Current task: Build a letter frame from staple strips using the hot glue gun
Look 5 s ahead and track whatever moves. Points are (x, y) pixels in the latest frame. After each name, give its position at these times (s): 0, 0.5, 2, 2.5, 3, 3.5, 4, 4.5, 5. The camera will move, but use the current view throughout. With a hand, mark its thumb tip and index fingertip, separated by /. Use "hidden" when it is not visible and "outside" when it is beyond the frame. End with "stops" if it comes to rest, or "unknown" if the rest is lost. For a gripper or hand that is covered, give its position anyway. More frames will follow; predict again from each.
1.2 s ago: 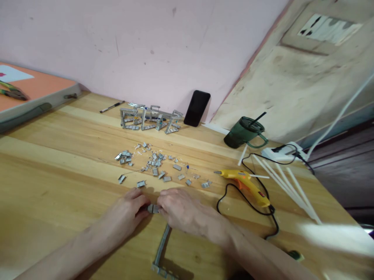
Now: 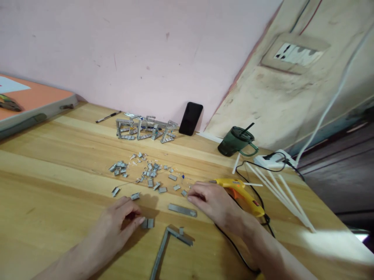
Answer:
joined pair of grey staple strips: (148, 223) (148, 223) (148, 222) (148, 222) (148, 222) (148, 222) (148, 222) (143, 207) (143, 204)
short grey staple strip: (184, 193) (184, 193) (163, 192) (163, 189) (159, 186) (162, 199) (169, 189) (159, 201) (158, 198)
short silver staple strip: (135, 196) (135, 196) hidden hidden (138, 180) stops
left hand: (140, 214)/(139, 220) (142, 216)/(143, 218) (145, 206)/(148, 196) (146, 196)/(153, 190) (138, 193)/(139, 198) (140, 227)/(143, 216) (141, 222)/(146, 216) (140, 206)/(142, 206) (140, 205)/(142, 204)
right hand: (188, 195)/(187, 201) (177, 179)/(174, 180) (171, 194)/(169, 196) (170, 191)/(168, 194) (166, 186)/(164, 188) (170, 201)/(167, 202) (174, 194)/(172, 194) (164, 204)/(164, 205) (164, 199)/(161, 198)

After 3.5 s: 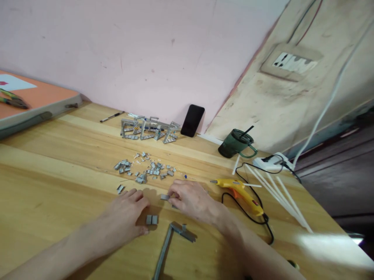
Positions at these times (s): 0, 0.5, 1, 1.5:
joined pair of grey staple strips: (152, 220) (152, 219) (147, 205) (147, 203)
short grey staple strip: (165, 198) (172, 188) (162, 200) (161, 196)
left hand: (144, 224)/(146, 214) (145, 220)/(150, 214) (143, 204)/(146, 205) (144, 203)/(146, 202)
right hand: (173, 199)/(170, 201) (177, 192)/(175, 193) (168, 202)/(167, 203) (167, 198)/(164, 197)

